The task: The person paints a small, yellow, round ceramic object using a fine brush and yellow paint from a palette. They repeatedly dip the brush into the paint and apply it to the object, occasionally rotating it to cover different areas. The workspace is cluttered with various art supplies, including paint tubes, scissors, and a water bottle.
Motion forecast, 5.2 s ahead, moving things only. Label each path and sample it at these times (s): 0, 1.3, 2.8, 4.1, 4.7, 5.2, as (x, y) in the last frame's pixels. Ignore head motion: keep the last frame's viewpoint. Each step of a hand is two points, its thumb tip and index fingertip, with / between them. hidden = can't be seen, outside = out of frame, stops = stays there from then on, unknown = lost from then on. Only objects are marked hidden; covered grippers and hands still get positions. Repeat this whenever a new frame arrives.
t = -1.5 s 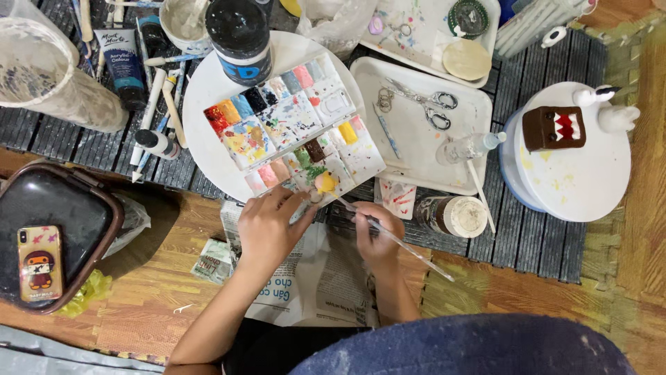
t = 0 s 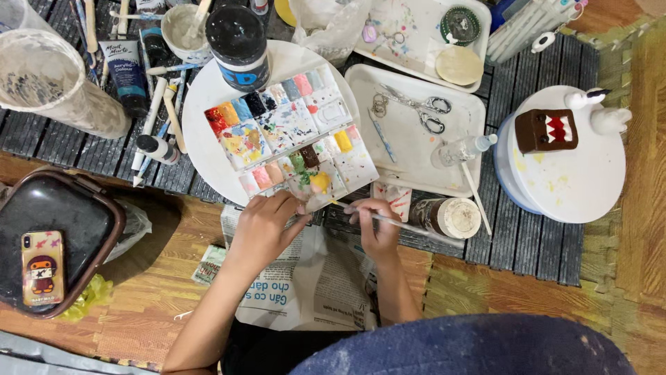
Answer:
thin clear-handled paintbrush: (396, 223) (404, 188) (393, 191) (407, 199) (397, 169) (404, 167)
left hand: (307, 219)/(295, 210) (302, 216)/(300, 207) (293, 198)/(293, 190) (296, 200)/(296, 193) (292, 204)/(294, 195) (291, 206)/(294, 197)
right hand: (361, 208)/(359, 206) (380, 168)/(384, 163) (383, 190)/(382, 187) (372, 192)/(374, 190) (375, 170)/(374, 171) (384, 167)/(382, 170)

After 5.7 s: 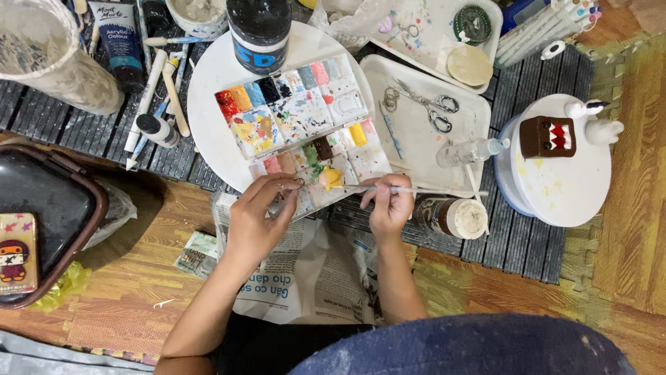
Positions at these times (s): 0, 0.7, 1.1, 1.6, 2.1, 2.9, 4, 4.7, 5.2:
thin clear-handled paintbrush: (408, 190) (396, 162) (381, 157) (377, 150) (377, 142) (438, 130) (481, 91) (403, 187) (405, 193)
small round yellow ceramic charm: (330, 178) (327, 181) (321, 185) (320, 184) (323, 184) (331, 182) (356, 189) stops
left hand: (294, 195)/(295, 185) (294, 195)/(297, 184) (297, 199)/(298, 186) (298, 200)/(297, 187) (298, 198)/(297, 187) (291, 198)/(289, 187) (280, 208)/(274, 210) (301, 209)/(301, 191) (301, 204)/(298, 193)
right hand: (384, 184)/(383, 182) (379, 160)/(377, 163) (370, 153)/(368, 159) (364, 148)/(364, 153) (366, 139)/(365, 144) (410, 127)/(410, 126) (464, 66)/(461, 67) (402, 186)/(403, 180) (407, 193)/(404, 186)

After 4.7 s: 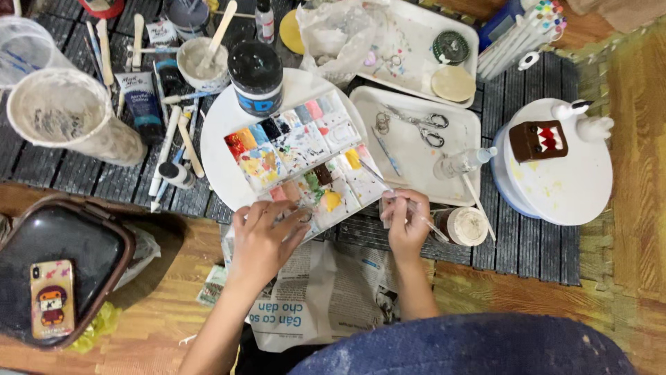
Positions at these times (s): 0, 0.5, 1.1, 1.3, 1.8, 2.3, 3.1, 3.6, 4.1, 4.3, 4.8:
thin clear-handled paintbrush: (402, 200) (403, 205) (408, 218) (408, 222) (406, 224) (415, 228) (406, 222) (402, 198) (400, 188) stops
small round yellow ceramic charm: (331, 200) (331, 200) (333, 197) (334, 196) (336, 193) (334, 196) (333, 201) (319, 203) (315, 206) stops
left hand: (305, 229)/(303, 213) (304, 224)/(300, 215) (345, 192)/(341, 184) (338, 198)/(336, 191) (311, 205)/(308, 196) (331, 206)/(330, 198) (315, 210)/(314, 205) (292, 212)/(289, 207) (277, 207)/(275, 205) stops
right hand: (400, 199)/(401, 193) (406, 205)/(402, 199) (416, 221)/(412, 218) (417, 223)/(413, 220) (415, 227)/(412, 224) (425, 230)/(421, 226) (415, 223)/(412, 221) (408, 201)/(408, 197) (403, 187)/(399, 183) (399, 185)/(394, 180) (397, 186)/(391, 182)

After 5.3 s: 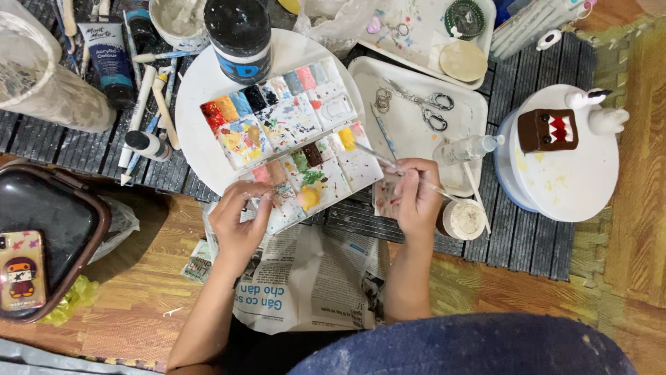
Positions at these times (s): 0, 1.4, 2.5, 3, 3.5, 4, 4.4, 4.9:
thin clear-handled paintbrush: (408, 173) (390, 236) (376, 241) (388, 237) (376, 231) (387, 228) (403, 222) (392, 203)
right hand: (407, 169)/(399, 164) (405, 241)/(395, 231) (386, 249)/(375, 238) (400, 247)/(387, 235) (387, 241)/(378, 228) (396, 234)/(384, 227) (415, 226)/(405, 218) (410, 201)/(394, 203)

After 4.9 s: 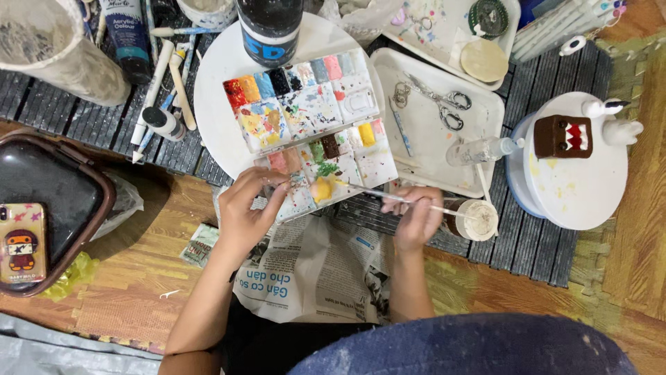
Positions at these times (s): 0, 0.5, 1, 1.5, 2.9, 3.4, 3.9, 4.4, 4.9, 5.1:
thin clear-handled paintbrush: (404, 200) (414, 203) (439, 186) (478, 144) (422, 176) (421, 175) (424, 185) (401, 206) (403, 191) (400, 196)
small round yellow ceramic charm: (322, 190) (320, 190) (325, 189) (345, 191) (338, 176) (335, 174) (331, 176) (327, 179) stops
left hand: (284, 185)/(281, 181) (296, 183)/(295, 176) (313, 184)/(311, 177) (305, 208)/(303, 202) (309, 198)/(309, 184) (307, 198)/(308, 184) (307, 194)/(307, 178) stops
right hand: (422, 199)/(405, 199) (430, 203)/(416, 199) (442, 175)/(446, 171) (481, 127)/(468, 131) (422, 173)/(415, 167) (421, 170)/(412, 164) (423, 185)/(423, 181) (404, 205)/(405, 201) (405, 188)/(406, 185) (403, 190)/(403, 189)

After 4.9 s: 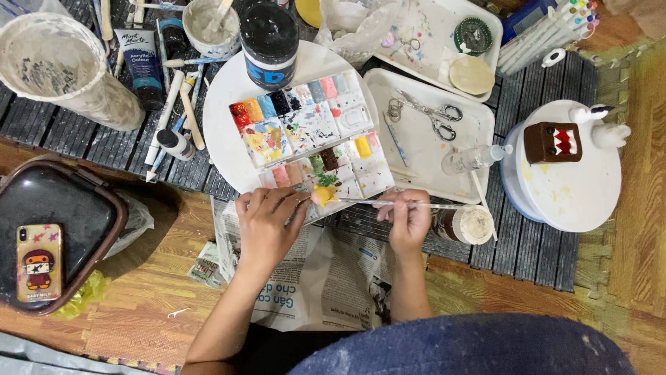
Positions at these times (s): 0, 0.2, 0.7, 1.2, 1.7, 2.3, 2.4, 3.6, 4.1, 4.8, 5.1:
thin clear-handled paintbrush: (399, 203) (396, 208) (404, 200) (403, 201) (398, 209) (389, 237) (387, 241) (395, 234) (397, 190) stops
right hand: (400, 200)/(402, 198) (398, 203)/(399, 201) (406, 198)/(405, 197) (403, 197)/(402, 195) (404, 208)/(401, 204) (383, 236)/(384, 230) (381, 236)/(381, 230) (390, 226)/(386, 225) (401, 181)/(393, 182) (404, 174)/(396, 177) (405, 176)/(398, 178)

